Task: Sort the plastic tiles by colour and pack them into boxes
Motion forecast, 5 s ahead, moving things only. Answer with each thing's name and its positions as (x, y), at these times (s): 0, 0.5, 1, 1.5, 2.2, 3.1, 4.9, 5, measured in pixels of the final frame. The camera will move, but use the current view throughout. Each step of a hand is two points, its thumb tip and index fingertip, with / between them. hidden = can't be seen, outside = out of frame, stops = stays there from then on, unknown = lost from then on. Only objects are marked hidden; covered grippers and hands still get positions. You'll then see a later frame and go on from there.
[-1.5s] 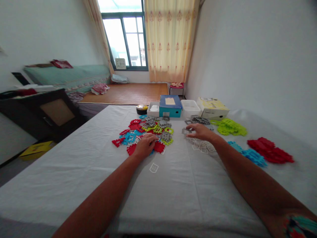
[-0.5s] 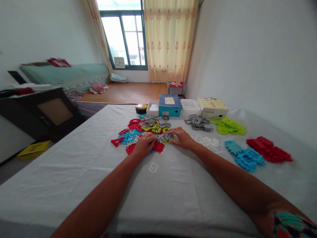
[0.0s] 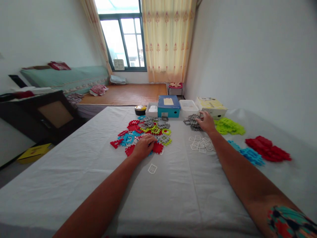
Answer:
grey toothed tile: (163, 139) (164, 140) (165, 141) (196, 121) hidden hidden hidden hidden
lime green toothed tile: (166, 132) (166, 132) (166, 132) (166, 132) (166, 132) (166, 132) (215, 113) hidden
right hand: (195, 119)/(196, 113) (164, 144)/(162, 138) (168, 146)/(165, 138) (193, 123)/(194, 116) (172, 144)/(170, 137) (209, 119)/(209, 116) (192, 124)/(190, 119) (190, 127)/(188, 124)

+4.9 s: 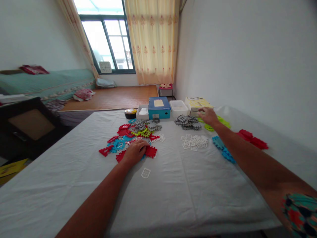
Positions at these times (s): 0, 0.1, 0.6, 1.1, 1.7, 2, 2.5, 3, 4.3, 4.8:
small white window tile: hidden hidden (163, 140) (176, 136) hidden hidden hidden hidden hidden hidden
small white window tile: hidden hidden hidden (167, 144) (167, 143) (167, 143) (181, 139) hidden hidden hidden
small white window tile: (162, 139) (162, 139) (162, 139) (162, 139) (162, 139) (162, 139) (162, 139) (162, 139) (156, 143) hidden
right hand: (182, 124)/(181, 119) (181, 127)/(178, 124) (164, 144)/(161, 143) (176, 138)/(171, 137) (167, 147)/(164, 143) (168, 143)/(166, 144) (180, 139)/(181, 139) (199, 134)/(201, 135) (164, 144)/(158, 142) (156, 149)/(152, 143)

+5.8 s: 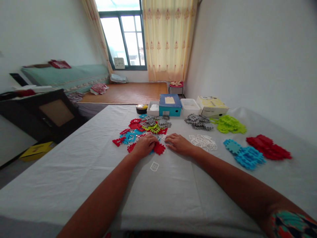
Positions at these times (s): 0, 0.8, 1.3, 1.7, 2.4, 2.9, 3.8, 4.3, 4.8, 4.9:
small white window tile: (166, 143) (171, 144) (176, 145) (176, 145) (188, 138) hidden hidden hidden hidden hidden
small white window tile: (155, 167) (155, 167) (155, 167) (155, 167) (155, 167) (155, 167) (163, 167) (177, 148) hidden hidden
left hand: (154, 143)/(159, 144) (154, 143)/(159, 144) (154, 143)/(159, 143) (154, 143)/(159, 144) (154, 142)/(158, 143) (158, 148)/(160, 144) (154, 142)/(157, 141) stops
right hand: (167, 147)/(164, 144) (171, 147)/(168, 141) (174, 152)/(174, 149) (186, 137)/(187, 137) (185, 140)/(185, 140) (161, 176)/(153, 166) (162, 175)/(161, 166) (175, 155)/(176, 152) (164, 157)/(162, 149) (163, 157)/(162, 152)

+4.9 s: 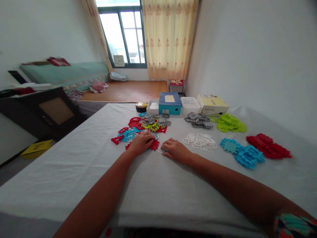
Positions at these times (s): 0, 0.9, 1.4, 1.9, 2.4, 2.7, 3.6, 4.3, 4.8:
red solid toothed tile: (155, 145) (158, 145) (162, 150) (166, 150) (175, 141) (231, 127) hidden hidden hidden
bunch of red, blue and white tiles: (126, 135) (126, 135) (126, 135) (126, 135) (126, 135) (126, 135) (135, 137) (139, 138) (140, 139)
left hand: (153, 140)/(156, 140) (156, 141)/(159, 140) (158, 142)/(160, 142) (155, 142)/(157, 142) (154, 141)/(157, 141) (155, 141)/(157, 142) (132, 133)/(132, 127) (141, 135)/(145, 133) (137, 132)/(140, 132)
right hand: (162, 155)/(161, 150) (164, 148)/(162, 143) (169, 150)/(166, 146) (168, 159)/(162, 150) (174, 148)/(171, 138) (227, 131)/(227, 127) (175, 152)/(170, 145) (164, 142)/(162, 139) (160, 143)/(159, 138)

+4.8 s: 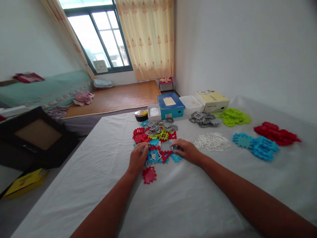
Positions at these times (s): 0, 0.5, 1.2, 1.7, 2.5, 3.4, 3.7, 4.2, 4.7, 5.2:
grey solid toothed tile: (167, 145) (168, 149) (168, 148) (168, 149) (180, 155) (178, 146) (203, 119) hidden hidden hidden
small white window tile: hidden hidden hidden hidden (172, 148) (172, 148) (172, 148) (171, 149) (177, 150) (206, 129)
blue toothed square tile: (176, 157) (176, 157) (176, 153) (177, 166) stops
right hand: (175, 152)/(171, 147) (178, 151)/(174, 148) (180, 162)/(175, 146) (172, 159)/(169, 147) (183, 164)/(177, 153) (178, 153)/(177, 143) (203, 123)/(205, 120) (175, 154)/(168, 147) (176, 155)/(173, 154) (201, 130)/(199, 130)

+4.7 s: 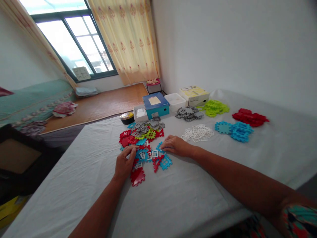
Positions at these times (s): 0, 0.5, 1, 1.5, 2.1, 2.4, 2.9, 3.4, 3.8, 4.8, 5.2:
small white window tile: (163, 147) (189, 123) hidden hidden hidden hidden hidden hidden hidden hidden hidden
blue square frame tile: (161, 148) (161, 148) (163, 149) (201, 117) hidden hidden hidden hidden hidden hidden hidden
blue toothed square tile: (165, 162) (165, 162) (165, 162) (165, 162) (165, 162) (165, 161) (172, 148) (172, 145) (210, 116) hidden hidden
red triangular tile: (157, 163) (157, 163) (157, 163) (157, 163) (157, 163) (157, 163) (166, 151) (166, 150) (166, 150) (167, 151) (177, 133)
right hand: (163, 152)/(160, 152) (185, 124)/(183, 125) (164, 154)/(162, 150) (201, 112)/(200, 111) (172, 147)/(168, 141) (168, 167)/(158, 153) (174, 155)/(168, 147) (175, 150)/(168, 145) (207, 119)/(207, 113) (169, 156)/(167, 151) (177, 131)/(177, 132)

